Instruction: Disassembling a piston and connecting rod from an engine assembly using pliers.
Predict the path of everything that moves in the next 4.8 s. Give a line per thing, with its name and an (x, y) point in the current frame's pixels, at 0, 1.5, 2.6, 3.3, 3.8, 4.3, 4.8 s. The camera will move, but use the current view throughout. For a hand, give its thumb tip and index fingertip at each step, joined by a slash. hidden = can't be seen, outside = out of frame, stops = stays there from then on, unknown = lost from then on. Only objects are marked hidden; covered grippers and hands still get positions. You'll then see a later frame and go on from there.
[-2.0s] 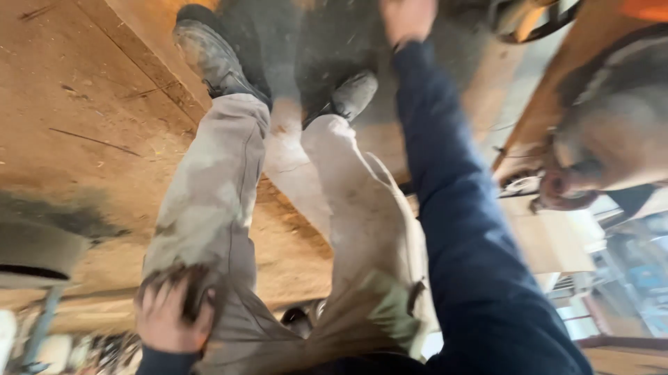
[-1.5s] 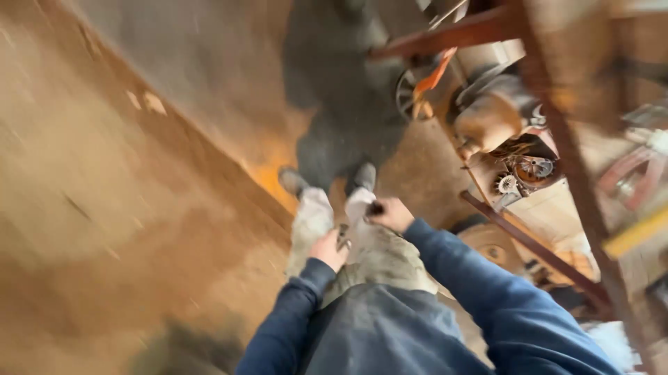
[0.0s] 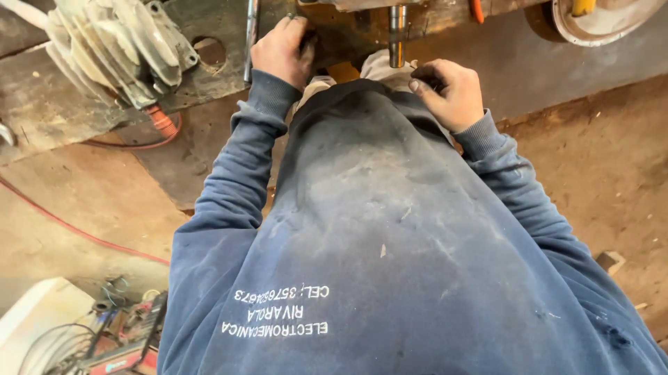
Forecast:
grey metal engine crankcase with yellow cap: (365, 4) (365, 4) (342, 15) (344, 3) outside outside outside
silver piston with connecting rod: hidden outside (437, 10) (436, 3) outside outside (409, 3)
left hand: (315, 41)/(306, 26) (418, 100)/(410, 79) (400, 19)/(403, 10) (412, 50)/(405, 18) (418, 44)/(393, 13) (401, 33)/(384, 9) (399, 57)/(377, 34)
right hand: (414, 86)/(420, 74) (444, 43)/outside (440, 49)/outside (435, 43)/outside (428, 37)/outside (440, 1)/outside outside

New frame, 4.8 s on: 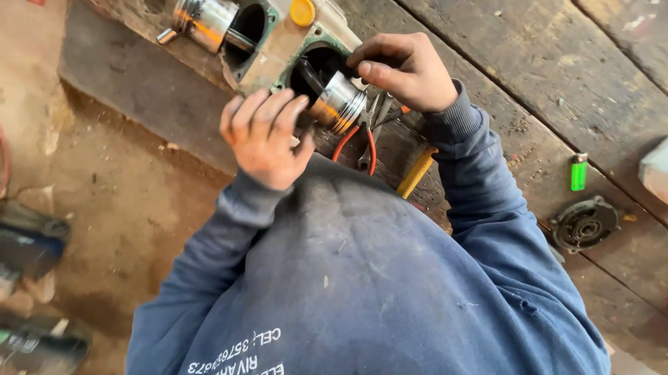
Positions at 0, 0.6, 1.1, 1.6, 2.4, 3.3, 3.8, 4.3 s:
silver piston with connecting rod: (338, 103) (318, 132) (314, 127) (314, 119) (310, 124) (314, 106) (309, 106) (320, 75)
left hand: (312, 132)/(303, 106) (290, 205)/(289, 159) (303, 188)/(309, 151) (297, 181)/(298, 147) (291, 184)/(295, 158) (288, 161)/(290, 136) (285, 170)/(284, 144) (275, 153)/(275, 129)
right hand: (363, 69)/(354, 62) (358, 103)/(348, 93) (359, 102)/(348, 85) (365, 90)/(354, 74) (365, 101)/(352, 70) (344, 112)/(341, 37) (339, 108)/(336, 37) (335, 106)/(334, 38)

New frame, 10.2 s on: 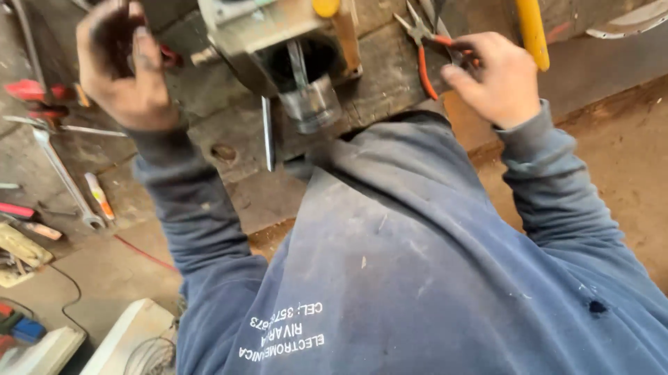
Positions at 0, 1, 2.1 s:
orange-handled pliers: (428, 47) (423, 82) (399, 114)
left hand: (143, 34)/(113, 6) (396, 121)/(376, 102) (357, 120)/(360, 114)
right hand: (458, 63)/(464, 45) (433, 95)/(423, 73) (438, 120)/(400, 137)

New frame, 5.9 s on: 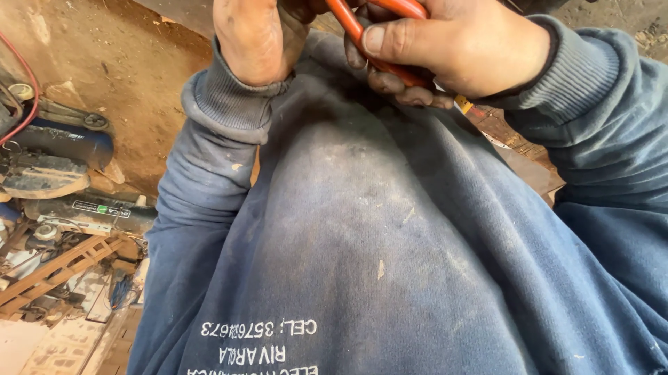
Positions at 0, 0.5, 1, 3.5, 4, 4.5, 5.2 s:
orange-handled pliers: (376, 21) (360, 19) (346, 34) hidden outside stops
right hand: (365, 44)/(367, 66) (354, 51)/(347, 61) (358, 68)/(350, 79) (459, 56)/(481, 18) unknown

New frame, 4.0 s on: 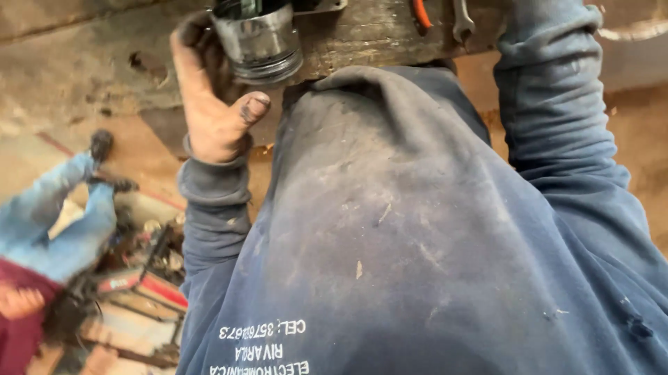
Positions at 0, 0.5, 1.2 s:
silver piston with connecting rod: (261, 44) (228, 53) (207, 43)
left hand: (270, 103)/(207, 18) (226, 77)/(196, 32) (197, 65)/(194, 27)

